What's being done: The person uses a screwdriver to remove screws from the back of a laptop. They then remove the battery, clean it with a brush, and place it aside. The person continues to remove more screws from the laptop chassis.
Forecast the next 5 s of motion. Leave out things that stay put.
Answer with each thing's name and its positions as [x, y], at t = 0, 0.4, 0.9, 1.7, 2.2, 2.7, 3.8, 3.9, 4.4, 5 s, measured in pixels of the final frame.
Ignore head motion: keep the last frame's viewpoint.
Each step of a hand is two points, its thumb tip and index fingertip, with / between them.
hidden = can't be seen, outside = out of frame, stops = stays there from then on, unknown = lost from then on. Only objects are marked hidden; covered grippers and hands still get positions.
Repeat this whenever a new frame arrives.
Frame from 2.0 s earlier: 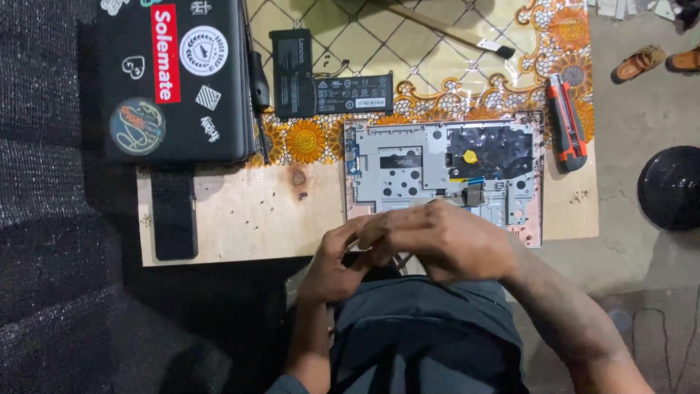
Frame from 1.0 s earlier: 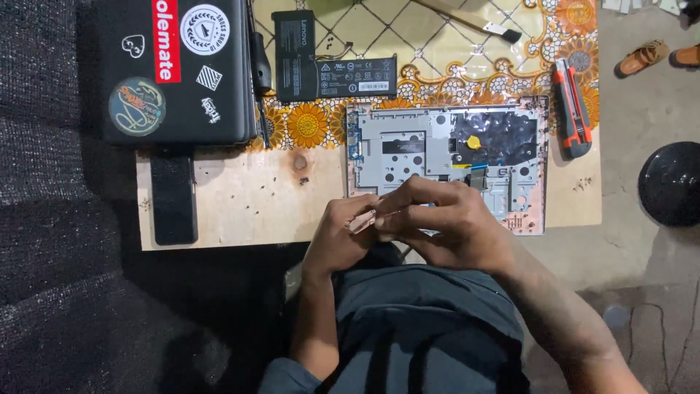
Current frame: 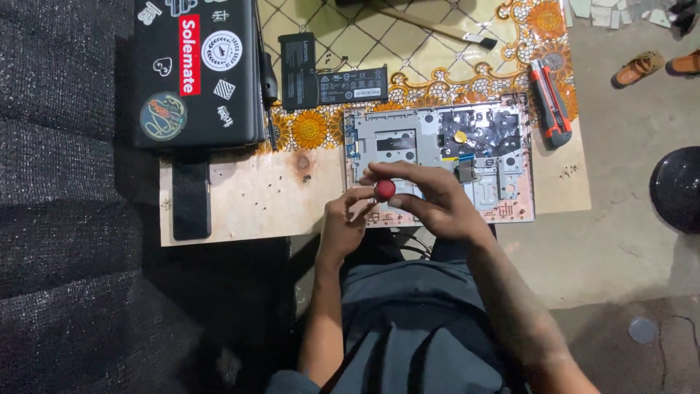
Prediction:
red-capped screwdriver: [383, 192] [389, 197] [364, 197] [390, 184] [392, 195] [385, 206] [411, 171] [412, 171] [435, 167] [435, 162]
left hand: [381, 205]/[377, 195] [382, 202]/[381, 198] [380, 208]/[376, 201] [389, 211]/[379, 192] [377, 206]/[378, 190] [380, 202]/[378, 192] [381, 200]/[378, 191] [378, 200]/[378, 193] [364, 199]/[362, 196] [305, 218]/[311, 212]
right hand: [388, 202]/[372, 172] [382, 212]/[375, 183] [376, 206]/[368, 201] [379, 205]/[379, 202] [377, 200]/[379, 200] [376, 204]/[373, 202] [393, 186]/[390, 184] [393, 186]/[391, 183] [405, 179]/[404, 172] [407, 176]/[407, 168]

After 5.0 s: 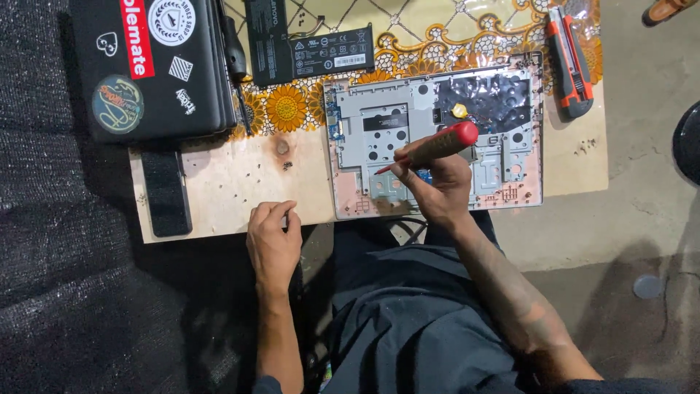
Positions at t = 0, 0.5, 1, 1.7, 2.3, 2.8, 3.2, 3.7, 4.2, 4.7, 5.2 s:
red-capped screwdriver: [428, 150] [423, 152] [429, 158] [366, 54] [351, 55] [338, 61] [330, 66] [318, 66] [326, 60] [320, 65] [314, 74]
left hand: [287, 211]/[293, 203] [286, 211]/[294, 201] [288, 213]/[287, 203] [351, 172]/[345, 157] [353, 166]/[349, 155] [355, 167]/[351, 158] [328, 109]/[327, 91] [333, 99]/[334, 80] [337, 100]/[336, 92] [333, 97]/[336, 83] [325, 91]/[325, 82]
right hand: [395, 167]/[395, 158] [393, 169]/[392, 163] [395, 173]/[394, 168] [349, 85]/[357, 45] [337, 85]/[342, 46] [340, 89]/[334, 59] [337, 87]/[333, 78] [335, 89]/[321, 81] [298, 81]/[297, 25] [311, 50]/[279, 26] [322, 98]/[328, 89]

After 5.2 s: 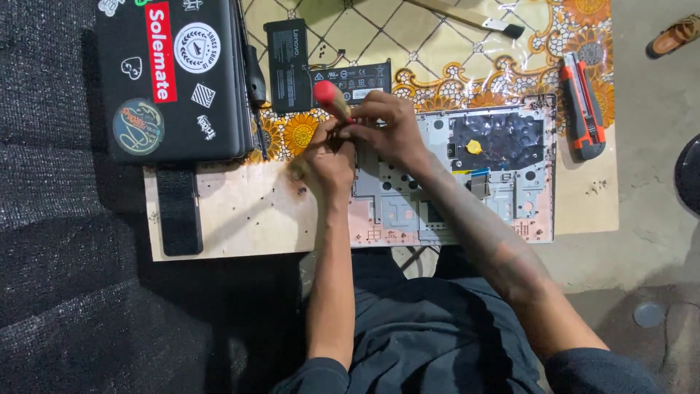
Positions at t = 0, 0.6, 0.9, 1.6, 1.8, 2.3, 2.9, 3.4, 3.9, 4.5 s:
red-capped screwdriver: [337, 106] [342, 100] [343, 97] [381, 80] [362, 99] [382, 85] [404, 77] [412, 75] [408, 77] [405, 79]
left hand: [346, 122]/[347, 114] [350, 130]/[344, 113] [354, 126]/[351, 118] [359, 139]/[343, 107] [359, 140]/[347, 111] [359, 135]/[353, 119] [358, 128]/[355, 122] [345, 127]/[344, 118] [288, 232]/[292, 216] [298, 238]/[302, 218]
right hand: [343, 128]/[349, 121] [352, 125]/[344, 114] [354, 125]/[348, 119] [359, 116]/[352, 108] [357, 120]/[350, 115] [364, 116]/[356, 110] [370, 109]/[363, 101] stops

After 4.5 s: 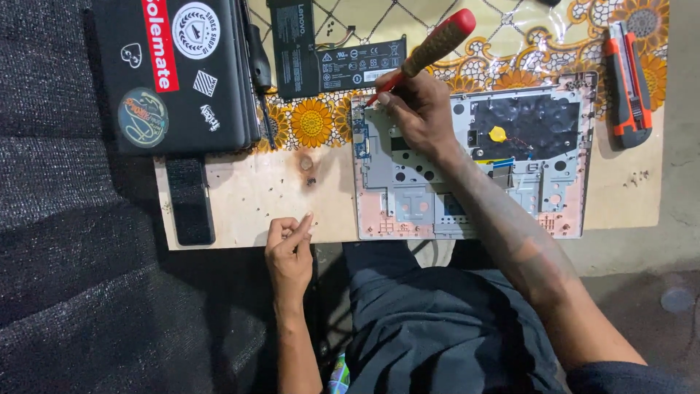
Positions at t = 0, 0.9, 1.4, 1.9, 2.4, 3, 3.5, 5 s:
red-capped screwdriver: [418, 60] [420, 60] [422, 59] [473, 30] [547, 62] [490, 54] [488, 56] [454, 62]
left hand: [307, 230]/[310, 211] [307, 224]/[309, 219] [311, 227]/[314, 223] [307, 228]/[309, 221] [348, 202]/[350, 193] [442, 115]/[443, 92] [444, 113]/[443, 94] [510, 56]/[446, 54]
right hand: [380, 91]/[378, 84] [383, 91]/[375, 84] [382, 88]/[376, 80] [421, 65]/[415, 57] [486, 86]/[487, 77] [450, 88]/[456, 86] [453, 87]/[456, 86] [439, 101]/[440, 85]

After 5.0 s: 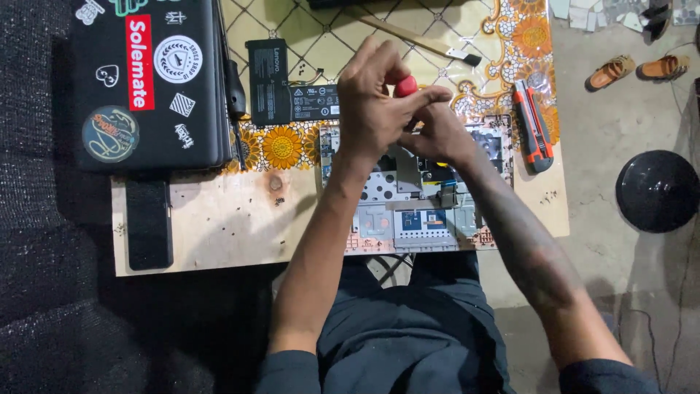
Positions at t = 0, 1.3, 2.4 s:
red-capped screwdriver: [406, 96] [411, 101] [428, 103]
left hand: [445, 88]/[400, 85] [418, 116]/[408, 100] [384, 135]/[385, 129]
right hand: [395, 131]/[395, 118] [397, 121]/[396, 125] [403, 117]/[404, 115]

